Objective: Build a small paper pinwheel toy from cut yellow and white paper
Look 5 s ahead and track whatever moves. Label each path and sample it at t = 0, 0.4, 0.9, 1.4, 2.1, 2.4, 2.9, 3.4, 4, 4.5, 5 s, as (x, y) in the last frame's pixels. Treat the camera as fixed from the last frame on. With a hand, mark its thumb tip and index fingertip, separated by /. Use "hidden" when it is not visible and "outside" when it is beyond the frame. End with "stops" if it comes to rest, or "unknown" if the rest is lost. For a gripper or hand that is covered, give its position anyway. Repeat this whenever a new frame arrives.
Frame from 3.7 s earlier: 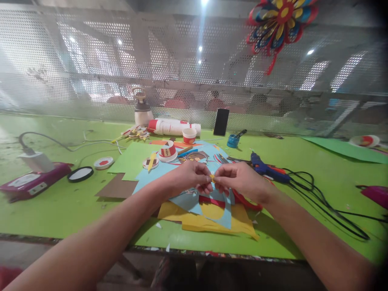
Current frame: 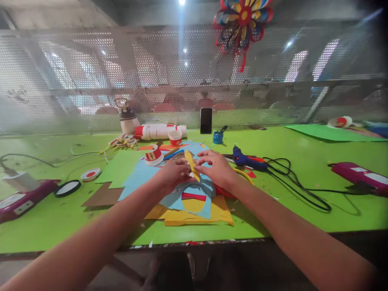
yellow paper figure on white disc: (192, 167) (190, 170) (189, 171) (189, 166) (187, 164) (183, 160) (175, 154) (173, 154) (174, 153) (179, 162) (181, 163)
blue hot glue gun: (247, 160) (247, 160) (247, 160) (247, 160) (247, 160) (247, 160) (239, 156) (239, 155) (219, 136) (208, 162) (205, 164)
left hand: (195, 171)/(191, 168) (193, 174)/(192, 171) (193, 171)/(195, 170) (191, 164)/(193, 164) (195, 171)/(192, 169) (188, 167)/(188, 163) (183, 161)/(184, 158) (181, 159)/(184, 156) (181, 159)/(182, 155) (182, 166)/(185, 160) (183, 167)/(185, 163)
right hand: (197, 168)/(196, 169) (196, 173)/(194, 175) (199, 164)/(199, 164) (194, 164)/(200, 161) (192, 161)/(196, 161) (213, 140)/(215, 146) (240, 163)/(241, 159) (245, 162)/(243, 157) (219, 143)/(218, 153) (210, 170)/(206, 167) (207, 172)/(203, 165)

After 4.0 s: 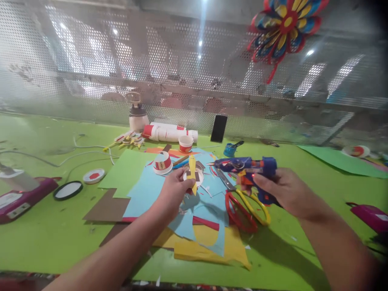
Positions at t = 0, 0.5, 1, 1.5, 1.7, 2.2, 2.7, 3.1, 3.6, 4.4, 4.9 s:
yellow paper figure on white disc: (193, 175) (194, 181) stops
blue hot glue gun: (250, 168) (229, 190) (224, 192) (223, 191) (224, 191) (223, 191) (222, 191) (224, 191) (223, 191) (223, 191) (227, 189)
left hand: (198, 181)/(199, 175) (198, 187)/(200, 179) (198, 189)/(200, 183) (197, 188)/(199, 183) (196, 189)/(199, 183) (196, 188)/(199, 183) (196, 188)/(200, 182) (196, 189)/(199, 183) (198, 188)/(200, 181) stops
right hand: (251, 179)/(244, 185) (231, 202)/(226, 196) (227, 203)/(222, 193) (227, 202)/(224, 193) (227, 202)/(224, 195) (226, 202)/(224, 199) (225, 202)/(222, 199) (227, 202)/(224, 196) (227, 202)/(224, 196) (226, 200)/(223, 195) (230, 200)/(226, 194)

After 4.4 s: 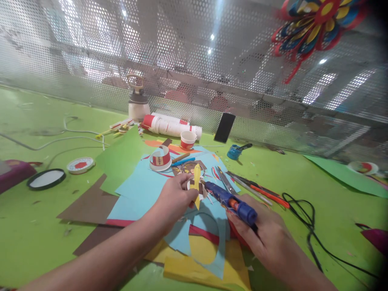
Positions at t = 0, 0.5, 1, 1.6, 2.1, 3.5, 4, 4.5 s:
yellow paper figure on white disc: (197, 185) (197, 185) (196, 185) (199, 185) (204, 190) (204, 192) stops
blue hot glue gun: (231, 203) (237, 202) (251, 189) (243, 183) hidden (251, 193) stops
left hand: (199, 194)/(201, 186) (199, 193)/(200, 182) (198, 193)/(200, 183) (204, 192)/(203, 181) (208, 197)/(209, 185) (212, 213)/(222, 194) (208, 203)/(218, 196) (212, 202)/(214, 188)
right hand: (233, 214)/(228, 207) (239, 215)/(234, 205) (247, 200)/(246, 193) (247, 192)/(244, 182) (229, 194)/(224, 194) (210, 199)/(209, 201) (210, 198)/(210, 200) (214, 195)/(214, 198)

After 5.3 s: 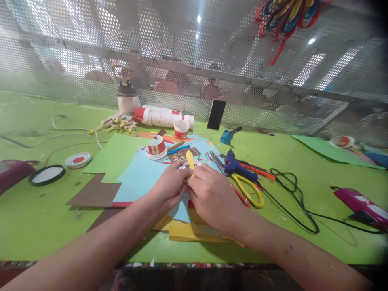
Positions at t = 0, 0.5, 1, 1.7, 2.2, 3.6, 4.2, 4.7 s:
yellow paper figure on white disc: (190, 164) (187, 162) (188, 163) (192, 160) (196, 162) (197, 165) stops
small yellow paper piece: hidden hidden (199, 169) (205, 167) (209, 170) (210, 165) hidden hidden
left hand: (199, 174)/(194, 162) (196, 173)/(190, 160) (191, 167)/(189, 157) (197, 164)/(197, 153) (201, 165)/(198, 153) (203, 167)/(199, 156) (205, 168)/(201, 155) (204, 168)/(198, 153)
right hand: (189, 186)/(191, 193) (188, 183)/(187, 187) (204, 172)/(200, 178) (209, 169)/(208, 175) (211, 171)/(209, 176) (210, 166)/(211, 170) stops

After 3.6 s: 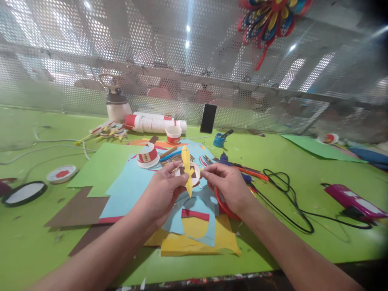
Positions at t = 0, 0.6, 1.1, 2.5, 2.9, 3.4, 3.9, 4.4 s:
yellow paper figure on white disc: (188, 172) (189, 173) (189, 174) (189, 178) (190, 182) stops
small yellow paper piece: (201, 171) hidden hidden (199, 171) (196, 174) stops
left hand: (194, 175)/(190, 162) (196, 175)/(192, 162) (195, 175)/(189, 160) (193, 182)/(192, 168) (194, 186)/(198, 173) (193, 186)/(194, 173) (192, 186)/(194, 171) (192, 187)/(194, 175)

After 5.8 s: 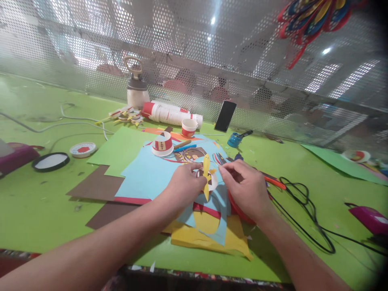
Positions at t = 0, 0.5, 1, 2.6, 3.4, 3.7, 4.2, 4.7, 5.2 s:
left hand: (206, 182)/(207, 167) (208, 182)/(209, 167) (208, 182)/(209, 167) (208, 183)/(209, 167) (209, 185)/(210, 170) (209, 186)/(209, 174) (209, 185)/(209, 172) stops
right hand: (222, 170)/(221, 173) (216, 175)/(216, 177) (216, 175)/(218, 181) (215, 175)/(215, 180) (217, 177)/(216, 182) (216, 177)/(215, 184) (216, 175)/(215, 183) (224, 170)/(220, 173) (214, 172)/(214, 166)

